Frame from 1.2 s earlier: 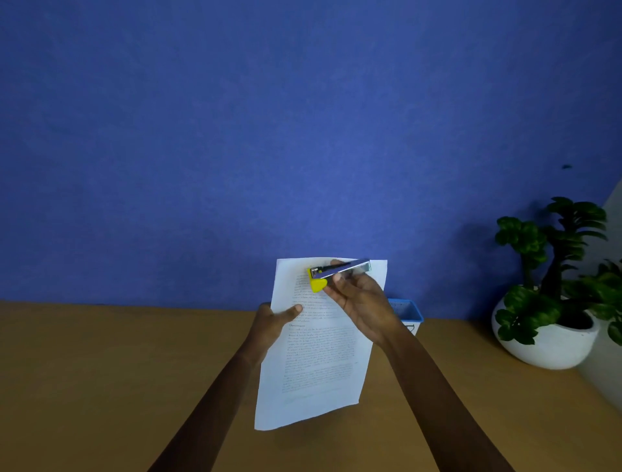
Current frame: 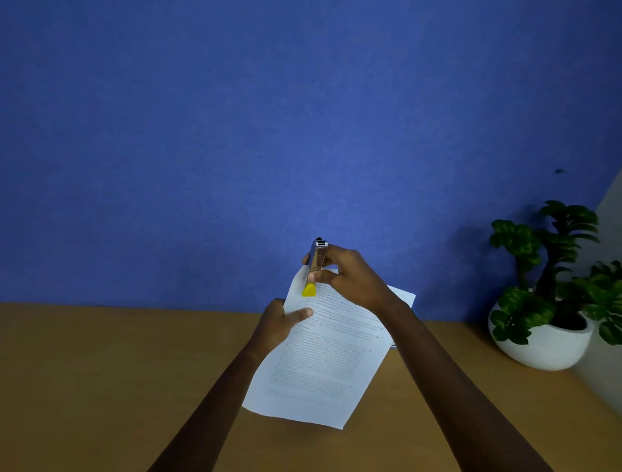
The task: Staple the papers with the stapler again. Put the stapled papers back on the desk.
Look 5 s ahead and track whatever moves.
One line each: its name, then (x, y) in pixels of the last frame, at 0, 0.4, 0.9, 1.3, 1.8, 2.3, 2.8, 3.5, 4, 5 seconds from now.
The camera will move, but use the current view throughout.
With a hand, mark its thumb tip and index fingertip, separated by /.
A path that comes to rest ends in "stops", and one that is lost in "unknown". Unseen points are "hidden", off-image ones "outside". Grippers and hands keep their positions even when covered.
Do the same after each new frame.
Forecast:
white printed papers: (327, 347) (330, 346) (331, 348) (336, 345) (314, 339) (310, 334) (316, 334) (313, 334) (317, 334) (314, 365)
metal stapler with yellow tips: (315, 266) (317, 261) (316, 261) (315, 259) (366, 260) (383, 383) (385, 397) stops
left hand: (308, 309)/(303, 301) (310, 310)/(302, 305) (311, 310)/(304, 304) (314, 310)/(306, 310) (296, 306)/(292, 299) (289, 305)/(288, 298) (294, 306)/(290, 296) (290, 307)/(287, 295) (273, 329)/(266, 319) (263, 380)/(267, 374)
right hand: (307, 271)/(302, 261) (310, 267)/(304, 258) (313, 264)/(307, 251) (311, 267)/(309, 249) (358, 258)/(363, 257) (382, 381)/(386, 377) (388, 391)/(391, 387) (354, 380)/(357, 360) (363, 373)/(357, 375) (357, 385)/(361, 382)

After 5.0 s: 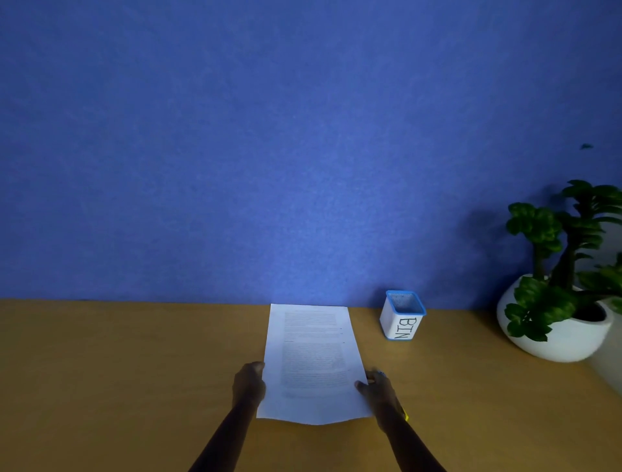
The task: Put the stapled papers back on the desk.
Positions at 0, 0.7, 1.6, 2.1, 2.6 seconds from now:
metal stapler with yellow tips: (390, 399) (386, 395) (369, 346) (365, 341) (366, 342)
left hand: (258, 379)/(262, 371) (258, 385)/(262, 375) (298, 347)/(285, 337) (296, 347)/(287, 368) (303, 357)/(289, 372)
right hand: (359, 382)/(363, 377) (374, 382)/(391, 374) (366, 347)/(377, 340) (359, 343)/(374, 335) (326, 355)/(337, 351)

